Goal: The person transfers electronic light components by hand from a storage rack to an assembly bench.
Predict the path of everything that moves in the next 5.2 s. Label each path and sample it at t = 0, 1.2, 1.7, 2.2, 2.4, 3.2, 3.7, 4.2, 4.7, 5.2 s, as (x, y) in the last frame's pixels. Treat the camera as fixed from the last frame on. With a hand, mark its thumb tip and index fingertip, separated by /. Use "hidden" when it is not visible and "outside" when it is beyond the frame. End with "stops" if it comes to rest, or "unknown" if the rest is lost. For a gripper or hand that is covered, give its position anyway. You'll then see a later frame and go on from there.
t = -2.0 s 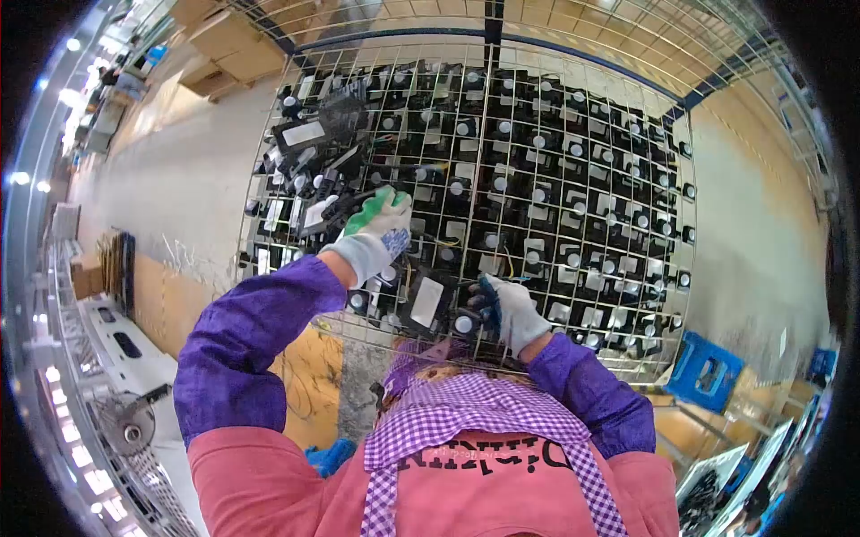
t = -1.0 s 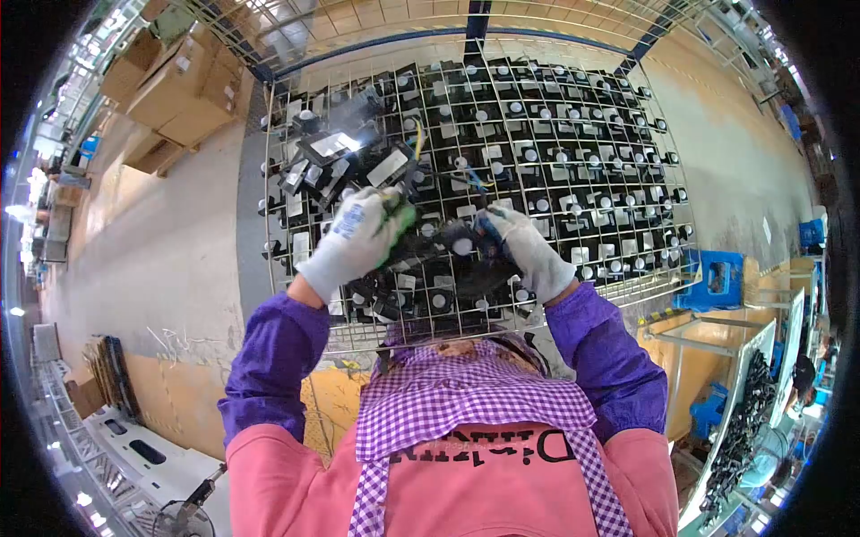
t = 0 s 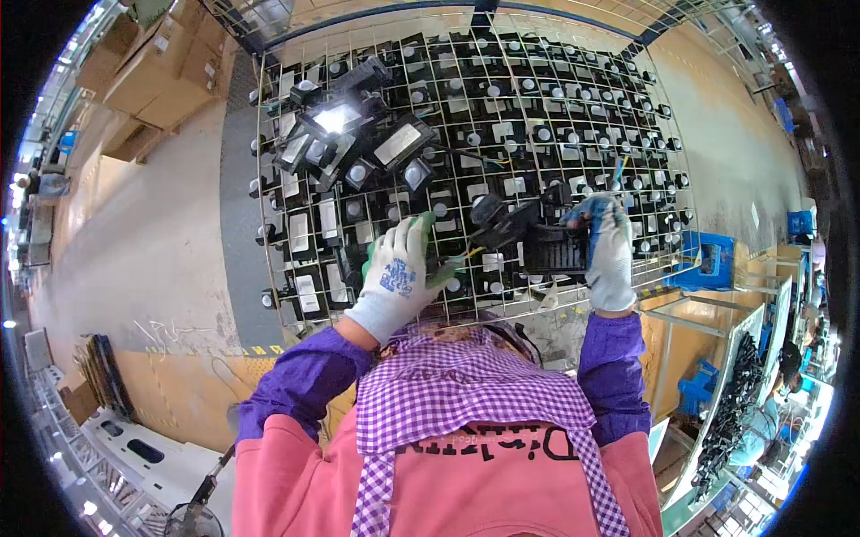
bunch of black floodlights: (540, 239) (527, 274) (507, 275) (512, 260) (513, 262) (532, 245) (489, 263) (490, 248) (486, 248) (470, 241)
small bunch of black floodlights: (312, 150) (312, 150) (312, 150) (312, 150) (312, 150) (312, 150) (312, 150) (310, 145) (326, 131) (368, 219)
left hand: (447, 267)/(433, 222) (445, 172)/(443, 167) (494, 232)/(495, 198) (275, 111)/(284, 114) (282, 81)/(290, 91) (477, 158)/(468, 135) (503, 211)/(533, 191) (384, 157)/(372, 127) (320, 112)/(307, 109) (362, 184)/(368, 164)
right hand: (608, 196)/(589, 204) (569, 224)/(560, 225) (514, 193)/(511, 189) (532, 204)/(520, 204) (532, 203)/(522, 204) (581, 199)/(570, 191) (512, 207)/(518, 189) (523, 205)/(529, 194) (525, 213)/(530, 200) (538, 224)/(538, 216)

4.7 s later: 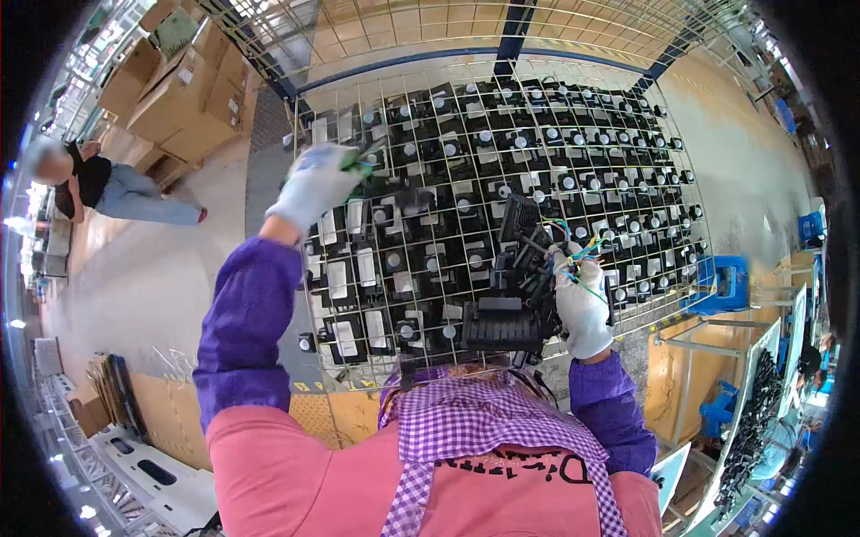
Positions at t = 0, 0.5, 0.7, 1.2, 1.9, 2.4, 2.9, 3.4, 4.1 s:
bunch of black floodlights: (517, 293) (504, 287) (542, 300) (619, 427) outside outside outside stops
small bunch of black floodlights: (374, 185) (419, 272) (481, 292) (636, 415) outside outside outside outside outside
left hand: (368, 168)/(354, 163) (414, 240)/(419, 221) (485, 271)/(495, 255) (657, 411)/(669, 392) outside outside outside outside outside
right hand: (555, 261)/(558, 248) (568, 272)/(567, 264) (611, 299)/(609, 291) (671, 461)/(670, 454) outside outside outside outside outside

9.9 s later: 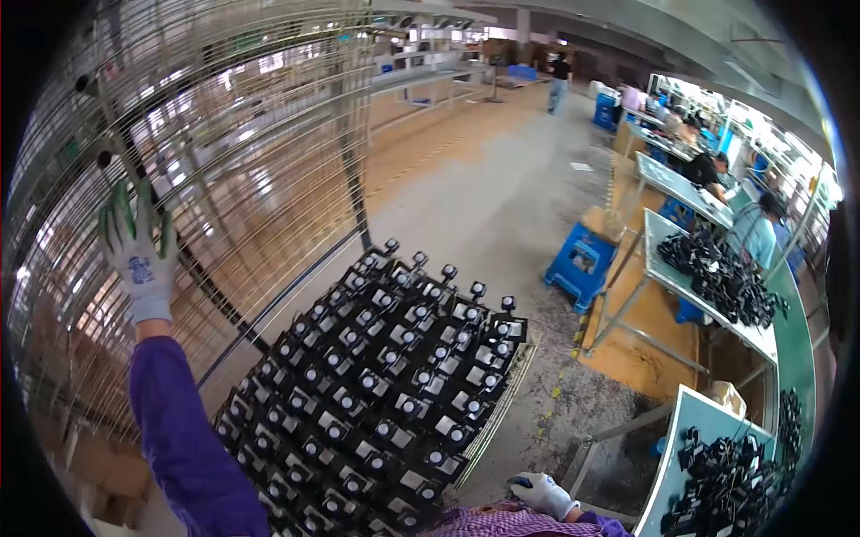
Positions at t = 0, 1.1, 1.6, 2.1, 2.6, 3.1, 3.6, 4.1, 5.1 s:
metal wire grid shelf: (188, 208) (206, 277) (197, 316) (222, 262) stops
left hand: (161, 209)/(140, 180) (151, 273)/(124, 249) (145, 385)/(121, 364) (165, 508)/(156, 502) (220, 523)/(217, 517) (320, 429)/(319, 419) (452, 328)/(447, 323) (468, 283)/(460, 274) (490, 312)/(486, 302)
right hand: (512, 487)/(511, 482) (511, 492)/(512, 487) (488, 498)/(486, 495) (467, 502)/(466, 498) (463, 494)/(465, 490) (537, 377)/(532, 379) (538, 326)/(536, 325) (512, 310)/(514, 306) (523, 327)/(508, 331)

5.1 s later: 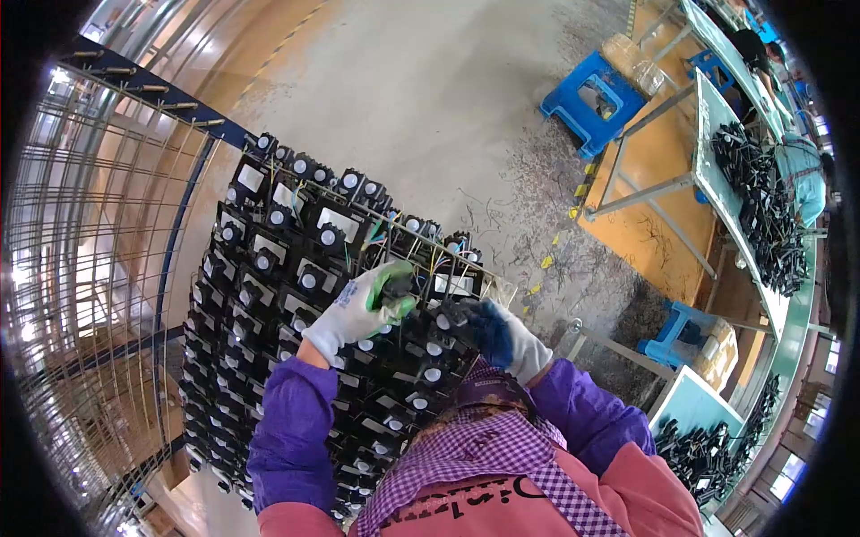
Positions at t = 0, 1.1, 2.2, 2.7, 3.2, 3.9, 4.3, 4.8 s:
bunch of black floodlights: (441, 326) (410, 330) (406, 326) (393, 338) (394, 345) (399, 344) (389, 347) (362, 371)
left hand: (410, 304)/(408, 270) (349, 289)/(333, 265) (353, 294)/(348, 285) (340, 322)/(344, 307) (335, 334)/(335, 311) (308, 351)/(297, 335) (317, 365)/(305, 353) (278, 394)/(273, 378)
right hand: (481, 301)/(455, 299) (412, 306)/(405, 295) (392, 296)/(382, 286) (363, 313)/(353, 309) (353, 312)/(350, 307) (350, 316)/(347, 319) (327, 329)/(333, 338) (297, 339)/(300, 342)

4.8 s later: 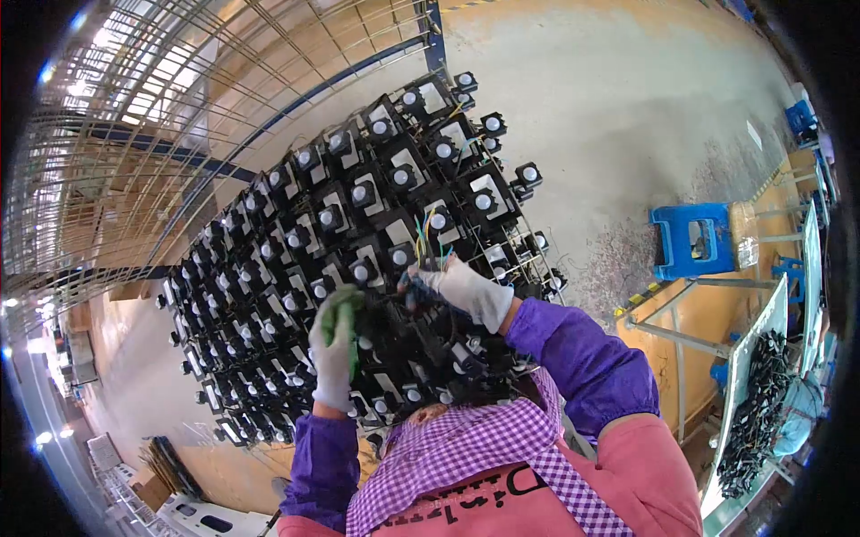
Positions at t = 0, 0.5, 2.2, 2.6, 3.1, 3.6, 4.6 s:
bunch of black floodlights: (437, 336) (439, 248) (564, 475) (538, 510) outside outside outside
small bunch of black floodlights: (376, 329) (438, 350) (421, 344) (501, 460) outside outside outside
left hand: (346, 307)/(350, 290) (422, 362)/(413, 336) (420, 351)/(440, 343) (572, 490)/(590, 473) outside outside outside
right hand: (406, 272)/(402, 275) (434, 184)/(417, 202) outside outside outside outside outside

